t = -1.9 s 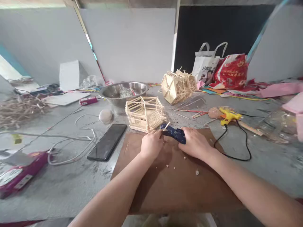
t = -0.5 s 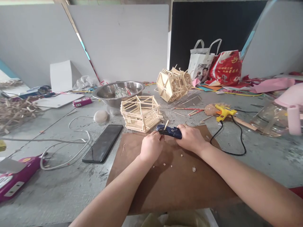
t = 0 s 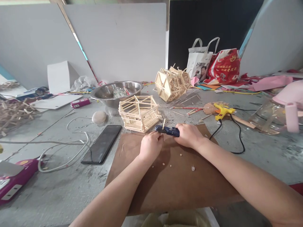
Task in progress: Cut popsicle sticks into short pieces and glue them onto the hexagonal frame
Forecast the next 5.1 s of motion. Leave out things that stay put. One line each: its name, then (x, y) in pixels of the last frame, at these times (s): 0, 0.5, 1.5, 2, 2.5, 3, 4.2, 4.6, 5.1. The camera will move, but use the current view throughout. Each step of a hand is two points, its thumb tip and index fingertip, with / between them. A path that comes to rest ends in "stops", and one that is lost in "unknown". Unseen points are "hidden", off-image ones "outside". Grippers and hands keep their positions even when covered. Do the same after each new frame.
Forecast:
blue-handled cutting pliers: (174, 132) (182, 136) (183, 137) (184, 136) (179, 139) (177, 125) (181, 122) (182, 120) (192, 109)
long thin wooden stick: (163, 126) (170, 136) (170, 135) (170, 135) (164, 128) (166, 122) (170, 117) (172, 114) (186, 103)
left hand: (161, 136)/(161, 141) (162, 138)/(162, 142) (163, 139)/(162, 141) (166, 138)/(162, 140) (162, 135)/(159, 138) (157, 134)/(155, 137) (159, 142)/(162, 139) (163, 144)/(163, 144) (174, 124)/(176, 124)
right hand: (176, 135)/(177, 132) (173, 128)/(189, 143) (173, 129)/(188, 142) (172, 128)/(187, 143) (169, 125)/(177, 143) (170, 129)/(179, 126) (175, 125)/(182, 123) (177, 123)/(182, 121) (187, 113)/(188, 114)

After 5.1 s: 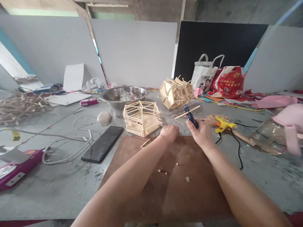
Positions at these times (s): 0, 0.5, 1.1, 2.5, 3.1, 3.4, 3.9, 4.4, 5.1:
blue-handled cutting pliers: (192, 119) (189, 123) (167, 137) (170, 138) (169, 140) (169, 140) (170, 138) (177, 134) (179, 135)
long thin wooden stick: (187, 112) (183, 115) (167, 130) (168, 132) (168, 134) (168, 133) (166, 130) hidden hidden
left hand: (174, 132)/(176, 132) (163, 137)/(165, 136) (164, 136)/(165, 138) (165, 138)/(169, 139) (164, 140)/(166, 144) (164, 139)/(165, 144) (164, 136)/(165, 140) (162, 138)/(160, 144) (148, 147)/(146, 146)
right hand: (187, 122)/(189, 123) (184, 124)/(186, 125) (169, 141)/(173, 136) (176, 143)/(172, 132) (174, 143)/(172, 134) (174, 142)/(173, 137) (174, 141)/(176, 138) (175, 138)/(184, 134) (176, 139)/(184, 133)

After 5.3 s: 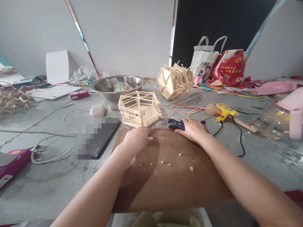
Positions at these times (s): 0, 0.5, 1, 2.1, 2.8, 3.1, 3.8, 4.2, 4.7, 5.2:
long thin wooden stick: hidden hidden hidden (176, 122) (174, 124) (174, 123) (170, 124) (165, 126) (161, 127) (162, 127)
short wooden stick piece: hidden hidden hidden (154, 145) (156, 134) (156, 134) (163, 130) (164, 131) stops
left hand: (147, 139)/(147, 137) (145, 139)/(148, 141) (146, 140)/(149, 138) (157, 137)/(158, 139) (151, 137)/(153, 139) (148, 138)/(154, 139) (165, 135)/(167, 137) (167, 136)/(168, 136) (166, 130)/(163, 133) (166, 130)/(164, 133)
right hand: (176, 130)/(184, 123) (181, 120)/(184, 117) (184, 111)/(183, 110) (172, 127)/(172, 131) (170, 131)/(169, 133) (170, 130)/(169, 133) (167, 134)/(168, 137) (165, 133)/(168, 139) (165, 135)/(166, 138) (165, 136)/(166, 140)

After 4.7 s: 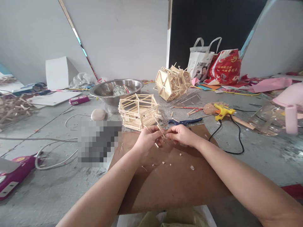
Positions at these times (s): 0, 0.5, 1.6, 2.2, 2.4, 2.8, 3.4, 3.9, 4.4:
right hand: (165, 136)/(166, 139) (165, 137)/(166, 141) (165, 134)/(166, 138) (167, 133)/(168, 139) (166, 132)/(167, 137) (167, 133)/(169, 140) (167, 136)/(169, 141) (169, 138)/(172, 141) (168, 131)/(174, 140)

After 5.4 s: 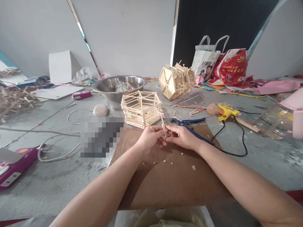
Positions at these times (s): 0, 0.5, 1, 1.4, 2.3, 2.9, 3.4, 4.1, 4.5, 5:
blue-handled cutting pliers: (188, 125) (188, 125) (188, 125) (188, 125) (188, 125) (188, 129) (186, 126) (180, 127) (177, 128) (176, 129)
long thin wooden stick: (164, 126) (167, 120) (171, 133) (171, 135) (171, 135) (170, 131) (167, 127) (163, 122) (167, 122) (167, 122)
short wooden stick piece: (165, 134) (163, 131) (167, 139) (169, 141) (169, 138) (169, 135) (166, 131) hidden hidden hidden
left hand: (169, 130)/(169, 134) (168, 128)/(167, 133) (173, 134)/(173, 140) (175, 138)/(175, 142) (171, 141)/(171, 143) (170, 139)/(168, 143) (166, 135)/(166, 140) (159, 128)/(159, 132) (160, 130)/(159, 133) (162, 130)/(161, 133)
right hand: (167, 140)/(162, 125) (177, 120)/(174, 121) (175, 122)/(178, 128) (173, 123)/(175, 128) (169, 132)/(171, 134) (194, 137)/(187, 120) (191, 131)/(188, 119) (186, 134)/(180, 121) (182, 135)/(177, 124) (178, 134)/(177, 126)

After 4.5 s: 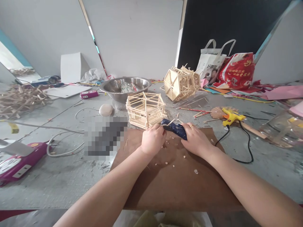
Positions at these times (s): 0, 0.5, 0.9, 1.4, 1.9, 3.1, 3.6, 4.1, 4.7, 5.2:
blue-handled cutting pliers: (180, 131) (179, 132) (179, 131) (178, 131) (178, 131) (196, 120) (195, 122) (195, 123) (197, 125) (199, 127)
short wooden stick piece: hidden hidden hidden hidden hidden hidden (160, 135) (160, 135) (172, 139) (176, 147)
right hand: (185, 137)/(181, 126) (181, 137)/(180, 129) (181, 136)/(182, 131) (181, 135)/(182, 132) (181, 136)/(183, 133) (193, 124)/(201, 118) (190, 125)/(200, 120) (190, 125)/(199, 121) (197, 119)/(200, 118) (198, 115)/(194, 115)

